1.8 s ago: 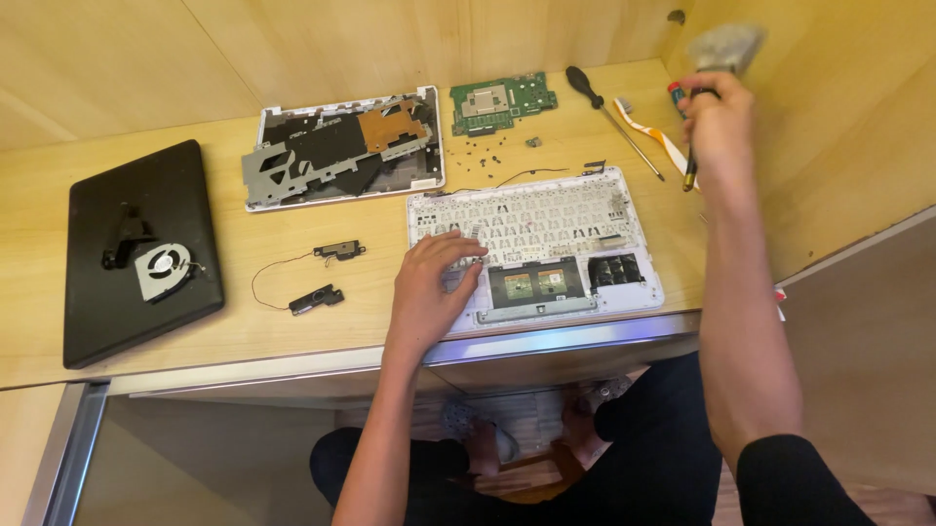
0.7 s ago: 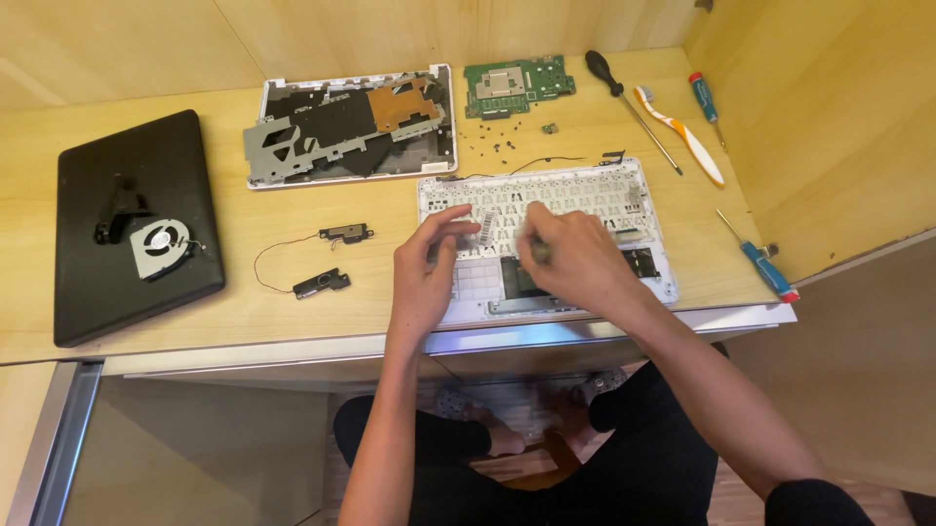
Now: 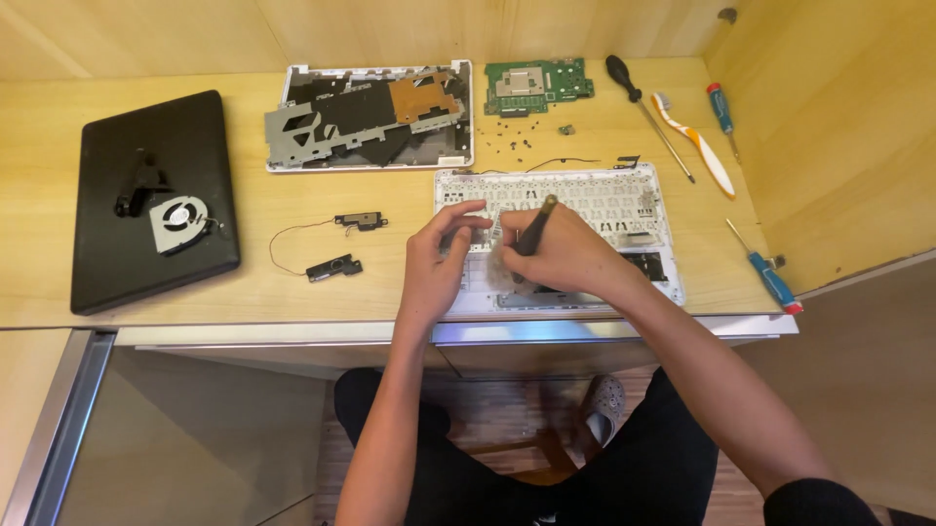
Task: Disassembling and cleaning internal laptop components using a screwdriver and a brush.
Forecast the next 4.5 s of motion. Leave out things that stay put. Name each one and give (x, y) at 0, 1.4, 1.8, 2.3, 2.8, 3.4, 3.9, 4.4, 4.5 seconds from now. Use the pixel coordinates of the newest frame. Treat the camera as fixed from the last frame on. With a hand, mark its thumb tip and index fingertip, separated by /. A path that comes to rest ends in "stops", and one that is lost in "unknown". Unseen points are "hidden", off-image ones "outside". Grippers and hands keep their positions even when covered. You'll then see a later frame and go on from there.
black-handled dusting brush: (528, 238) (468, 215) (471, 225) (469, 222) (470, 198) (481, 179) (479, 205) (477, 208) (491, 228)
left hand: (464, 233)/(488, 204) (411, 245)/(411, 192) (390, 226)/(399, 192) (396, 223)/(404, 191) (406, 220)/(410, 185) (433, 257)/(397, 183) (433, 255)/(391, 177) (435, 254)/(399, 177) (433, 255)/(408, 179)
right hand: (502, 257)/(508, 260) (443, 248)/(451, 238) (434, 242)/(440, 230) (447, 232)/(440, 221) (455, 211)/(449, 204) (459, 192)/(453, 181) (458, 226)/(453, 219) (458, 220)/(449, 218) (479, 254)/(471, 246)

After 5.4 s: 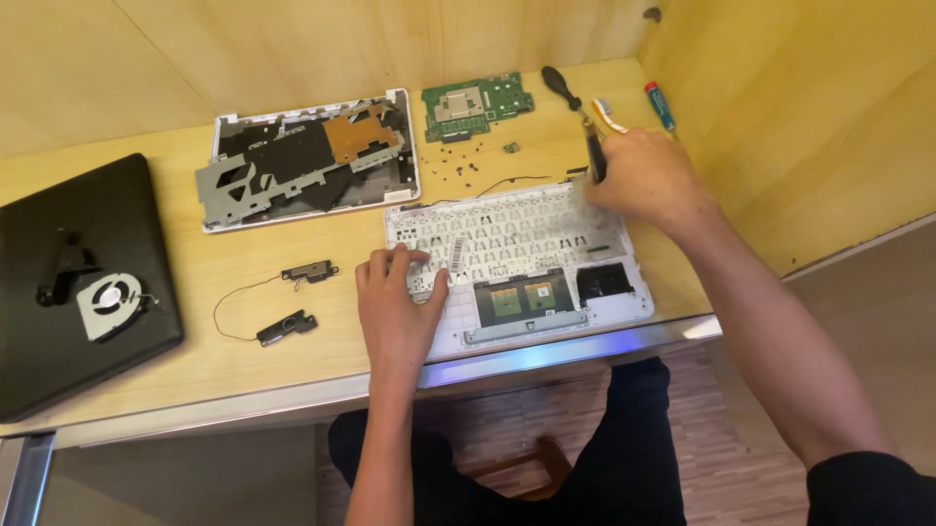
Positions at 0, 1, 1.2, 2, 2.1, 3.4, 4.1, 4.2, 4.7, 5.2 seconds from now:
black-handled dusting brush: (595, 164) (629, 177) (636, 172) (627, 187) (630, 179) (677, 159) (683, 179) (668, 190) (599, 165) (557, 141)
small black wired speaker module: (310, 272) (310, 272) (310, 272) (310, 272) (310, 272) (310, 272) (310, 270) (319, 260) (458, 179) (467, 143)
left hand: (438, 276)/(426, 262) (445, 275)/(438, 249) (446, 275)/(440, 249) (444, 272)/(438, 246) (444, 273)/(439, 247) (281, 280)/(252, 233) (323, 279)/(311, 261) (329, 273)/(321, 255) (453, 183)/(469, 153) (480, 163)/(463, 118)
right hand: (595, 189)/(612, 181) (613, 206)/(639, 220) (606, 184)/(637, 209) (612, 208)/(633, 229) (612, 194)/(628, 209) (670, 170)/(672, 156) (658, 176)/(672, 173) (644, 187)/(662, 181) (558, 167)/(577, 122) (532, 145)/(547, 102)

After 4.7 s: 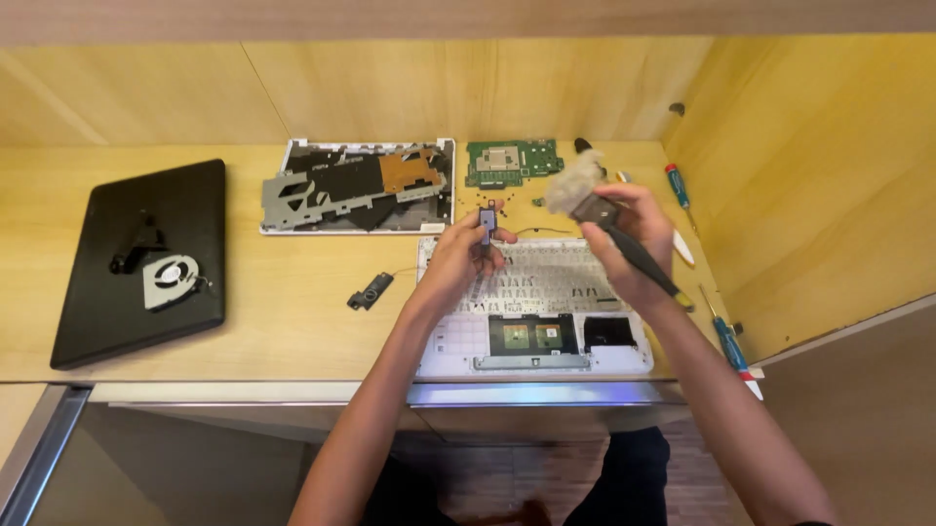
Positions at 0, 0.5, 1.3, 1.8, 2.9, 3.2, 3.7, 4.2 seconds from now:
black-handled dusting brush: (611, 229) (577, 204) (591, 210) (668, 207) stops
orange and white toothbrush: (676, 238) (676, 238) (676, 238) (676, 238) (567, 195) (557, 207) stops
small black wired speaker module: (487, 225) (501, 193) (521, 219) (493, 199) (523, 207) (514, 198) stops
left hand: (483, 227)/(501, 204) (509, 213)/(500, 175) (520, 236)/(514, 195) (497, 211)/(487, 198) (523, 231)/(508, 179) (512, 223)/(500, 183) (512, 222)/(494, 181) (506, 225)/(490, 182)
right hand: (576, 225)/(597, 191) (556, 205)/(573, 171) (569, 212)/(563, 190) (670, 220)/(654, 205) (560, 203)/(551, 197) (549, 213)/(540, 210) (552, 216)/(542, 211) (557, 218)/(545, 211)

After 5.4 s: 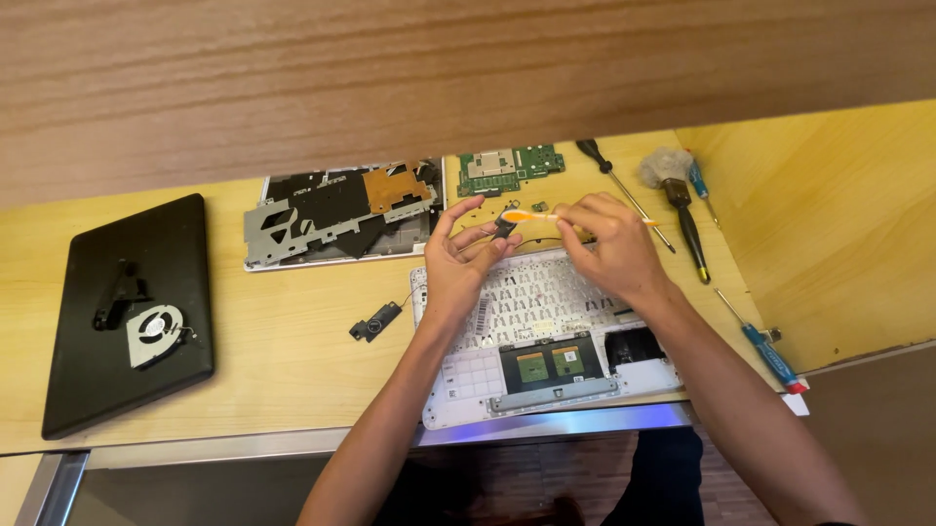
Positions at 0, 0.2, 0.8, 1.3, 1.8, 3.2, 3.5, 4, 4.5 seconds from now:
orange and white toothbrush: (563, 218) (558, 228) (563, 220) (553, 231) (548, 245) (559, 245) (556, 271) (566, 235) (571, 230)
small black wired speaker module: (506, 224) (509, 219) (512, 223) (505, 229) (516, 225) (525, 268) (534, 279) stops
small black wired speaker module: (376, 321) (376, 321) (376, 321) (376, 321) (376, 321) (381, 320) (376, 313) (523, 218) (511, 239)
left hand: (504, 246)/(482, 198) (507, 247)/(484, 191) (514, 252)/(496, 190) (489, 243)/(479, 200) (498, 246)/(498, 264) (398, 316)/(387, 282) (386, 325)/(375, 313) (510, 226)/(526, 189) (511, 246)/(514, 210)
right hand: (561, 225)/(551, 218) (554, 233)/(541, 227) (559, 223)/(544, 214) (548, 235)/(538, 234) (536, 250)/(530, 253) (540, 268)/(535, 255) (543, 292)/(536, 285) (557, 240)/(555, 239) (558, 232)/(558, 240)

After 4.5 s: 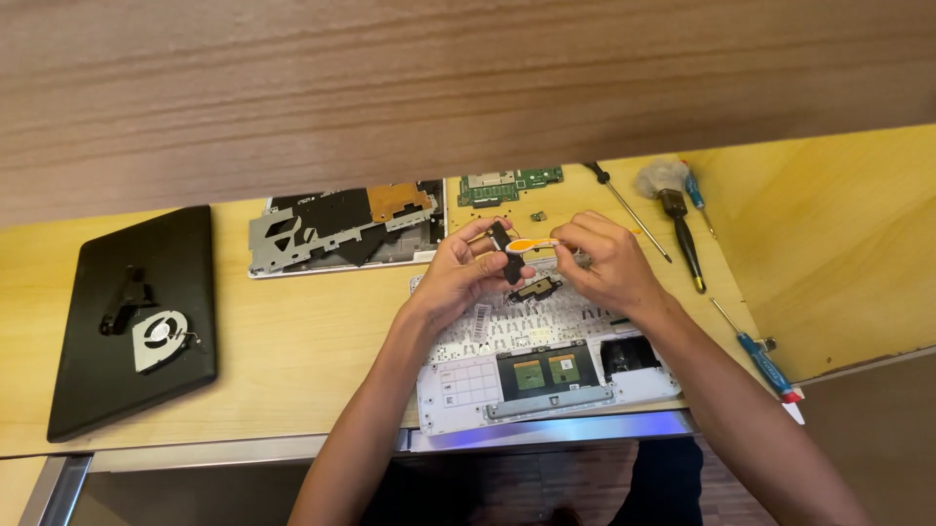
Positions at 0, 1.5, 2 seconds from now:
right hand: (554, 244)/(555, 252) (561, 241)/(554, 242) (568, 236)/(561, 234)

